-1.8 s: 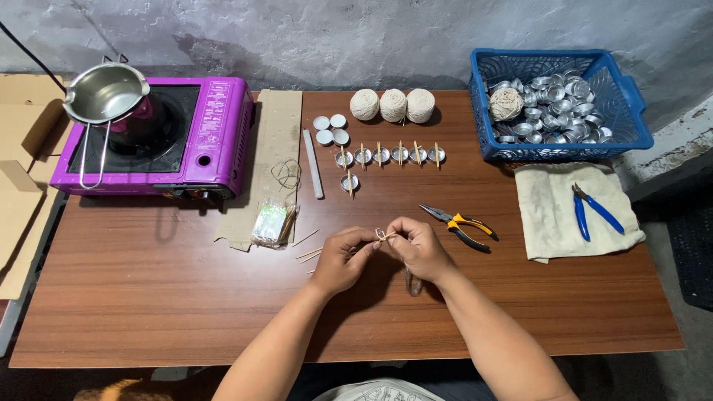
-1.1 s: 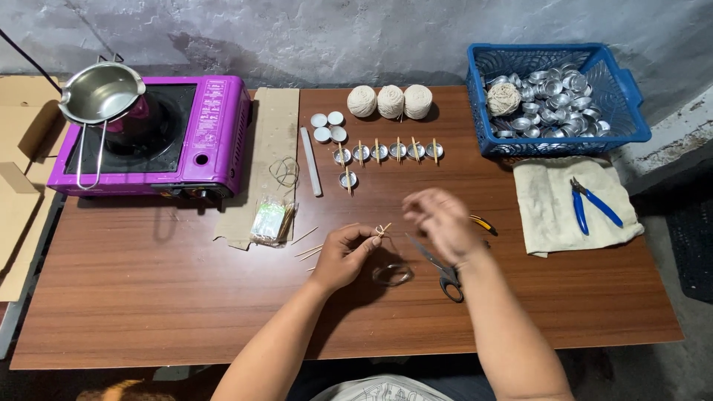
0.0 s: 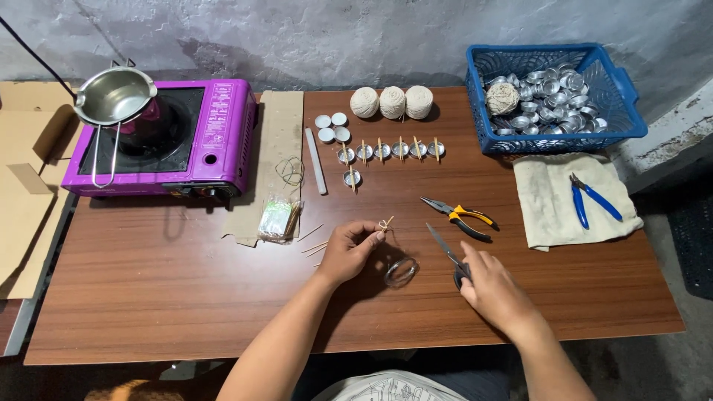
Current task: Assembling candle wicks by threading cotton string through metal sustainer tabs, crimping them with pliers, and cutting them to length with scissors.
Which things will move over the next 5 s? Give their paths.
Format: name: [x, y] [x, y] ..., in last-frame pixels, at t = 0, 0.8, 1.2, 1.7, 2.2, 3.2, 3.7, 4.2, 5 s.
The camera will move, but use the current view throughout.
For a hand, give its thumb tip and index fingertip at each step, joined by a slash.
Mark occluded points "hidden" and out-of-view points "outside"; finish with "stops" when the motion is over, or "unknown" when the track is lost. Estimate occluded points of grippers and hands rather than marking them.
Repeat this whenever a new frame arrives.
toothpick holder with cotton wick: [384, 225] [383, 226] [383, 226] [384, 226] [386, 226] [370, 217] stops
black-handled scissors: [455, 261] [431, 277] [414, 279] [403, 268] [403, 266] [443, 260] [467, 262] [470, 270] [470, 270]
yellow and black needle-nose pliers: [456, 214] [456, 214] [456, 214] [456, 214] [456, 214] [456, 214] [456, 214] [456, 214] [432, 219]
left hand: [382, 236]/[384, 232] [381, 234]/[384, 234] [382, 235]/[384, 234] [382, 236]/[384, 234] [383, 236]/[386, 235] [372, 227]/[375, 227] [368, 223]/[368, 222] stops
right hand: [464, 283]/[464, 244] [413, 299]/[410, 271] [420, 292]/[399, 300] [404, 278]/[390, 286] [403, 277]/[390, 286] [427, 279]/[441, 258] [480, 285]/[486, 277] [466, 235]/[467, 199] [421, 225]/[435, 238]

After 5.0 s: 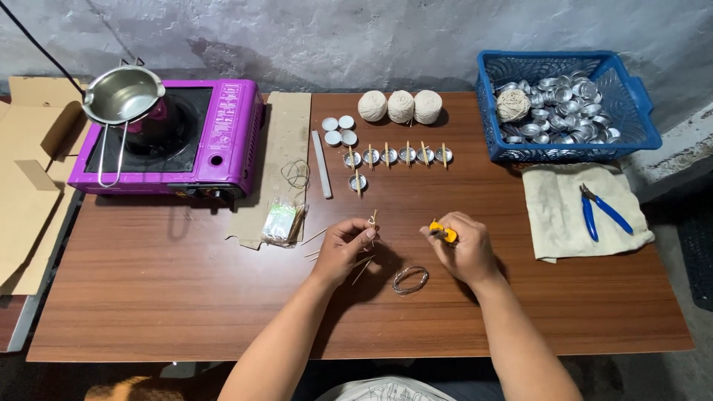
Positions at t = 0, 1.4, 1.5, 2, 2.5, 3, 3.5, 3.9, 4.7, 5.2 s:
yellow and black needle-nose pliers: [442, 232] [441, 236] [452, 226] [425, 227] [424, 229] [421, 232] [423, 232] [425, 232] [422, 243] [422, 249]
right hand: [427, 232]/[441, 245] [429, 254]/[417, 243] [439, 230]/[446, 235] [430, 228]/[434, 232] [428, 231]/[428, 230] [426, 231]/[429, 235] [427, 230]/[432, 236] [425, 231]/[432, 238] [407, 250]/[409, 234] [409, 253]/[401, 252]

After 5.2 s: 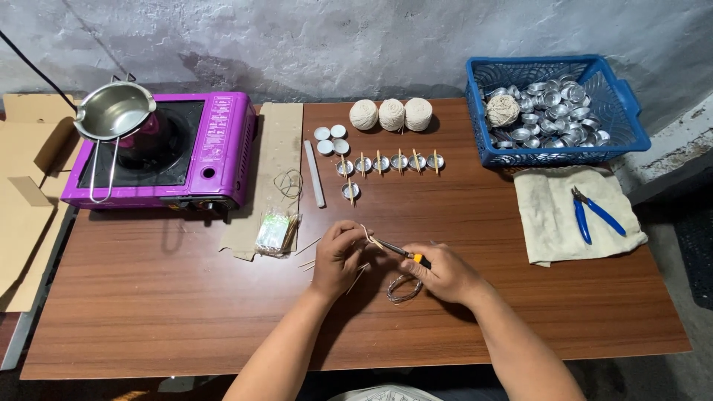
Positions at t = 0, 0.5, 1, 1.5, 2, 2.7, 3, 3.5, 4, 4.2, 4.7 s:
toothpick holder with cotton wick: [372, 239] [366, 241] [367, 243] [362, 250] [369, 243] [370, 244] [368, 248] [365, 254] [367, 248] [365, 248] [367, 241]
left hand: [365, 239]/[371, 236] [345, 230]/[349, 232] [354, 230]/[355, 213] [354, 229]/[355, 220] [338, 242]/[336, 222] [370, 250]/[370, 226] [354, 228]/[355, 223] [347, 241]/[346, 234] [367, 238]/[368, 237] [365, 237]/[366, 235] [367, 242]/[369, 241]
right hand: [403, 261]/[395, 260] [394, 264]/[398, 246] [394, 265]/[401, 245] [391, 272]/[397, 250] [397, 265]/[403, 245] [396, 267]/[401, 245] [394, 267]/[400, 248] [393, 275]/[394, 251] [393, 267]/[401, 245] stops

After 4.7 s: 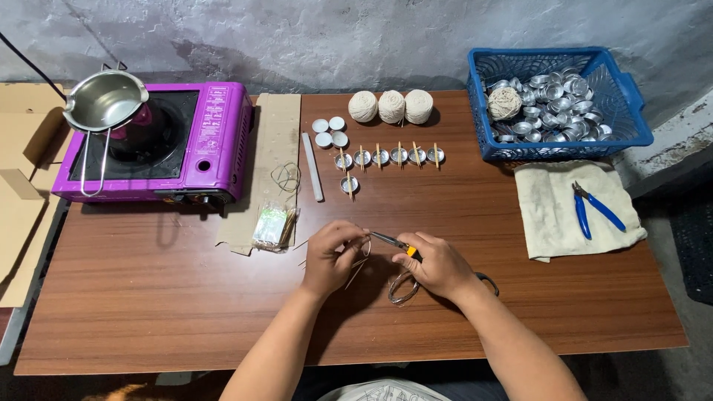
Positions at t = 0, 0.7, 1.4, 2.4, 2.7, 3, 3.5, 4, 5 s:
left hand: [366, 237]/[369, 237] [368, 237]/[373, 245] [380, 245]/[379, 244] [355, 231]/[360, 220] [352, 225]/[353, 216] [361, 229]/[365, 227] [364, 241]/[371, 236] [384, 258]/[384, 243] [368, 237]/[356, 246]

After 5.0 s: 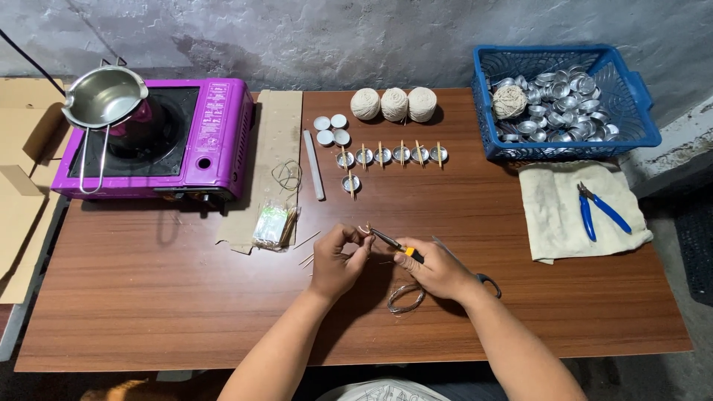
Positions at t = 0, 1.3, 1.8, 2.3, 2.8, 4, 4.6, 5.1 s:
toothpick holder with cotton wick: [367, 231] [390, 244] [394, 248] [394, 251] [390, 250] [370, 221] [374, 228] [371, 229]
black-handled scissors: [478, 277] [478, 277] [478, 277] [478, 277] hidden [473, 281] [445, 289] [404, 290]
yellow and black needle-nose pliers: [407, 250] [436, 231] stops
left hand: [370, 237]/[357, 246] [386, 253]/[382, 239] [387, 256]/[387, 245] [389, 261]/[390, 251] [385, 256]/[385, 244] [364, 231]/[363, 228] [367, 238]/[362, 233] [364, 239]/[359, 235]
right hand: [393, 250]/[386, 244] [396, 249]/[392, 235] [396, 251]/[396, 232] [396, 247]/[398, 241] [399, 247]/[398, 243] [482, 300]/[476, 272] [442, 312]/[432, 287] [419, 305]/[393, 302]

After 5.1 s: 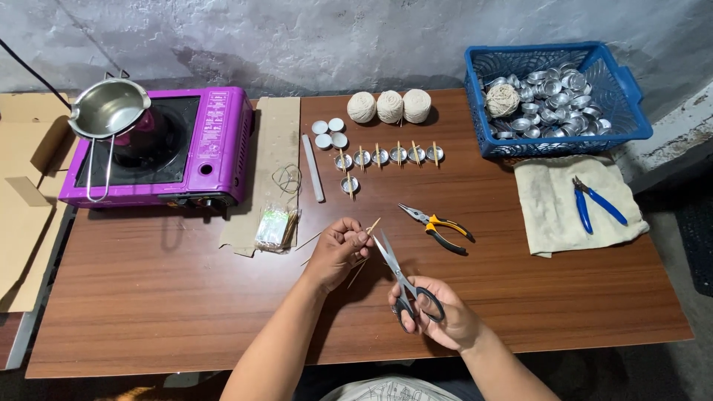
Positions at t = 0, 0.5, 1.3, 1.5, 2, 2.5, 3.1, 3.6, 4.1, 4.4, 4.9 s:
toothpick holder with cotton wick: [371, 227] [373, 228] [370, 226] [371, 224] [375, 228] [384, 239] [381, 236] [382, 238] [388, 240] [384, 232] [374, 225]
black-handled scissors: [404, 283] [403, 282] [412, 275] [446, 275] [460, 275] stops
left hand: [365, 237]/[360, 233] [366, 237]/[361, 233] [363, 235]/[357, 231] [365, 235]/[360, 229] [372, 240]/[367, 231] [392, 244]/[384, 231] [380, 245]/[378, 230] [384, 250]/[384, 240] [387, 250]/[390, 247] [382, 240]/[385, 239] [373, 233]/[376, 231]
right hand: [420, 298]/[394, 297] [416, 295]/[393, 295] [406, 294]/[401, 277] [437, 293]/[451, 277] [469, 290]/[460, 281] [390, 235]/[386, 232] [408, 234]/[411, 234] [410, 232]/[412, 233] [394, 238]/[394, 238] [469, 154]/[468, 155] [518, 129]/[526, 128]

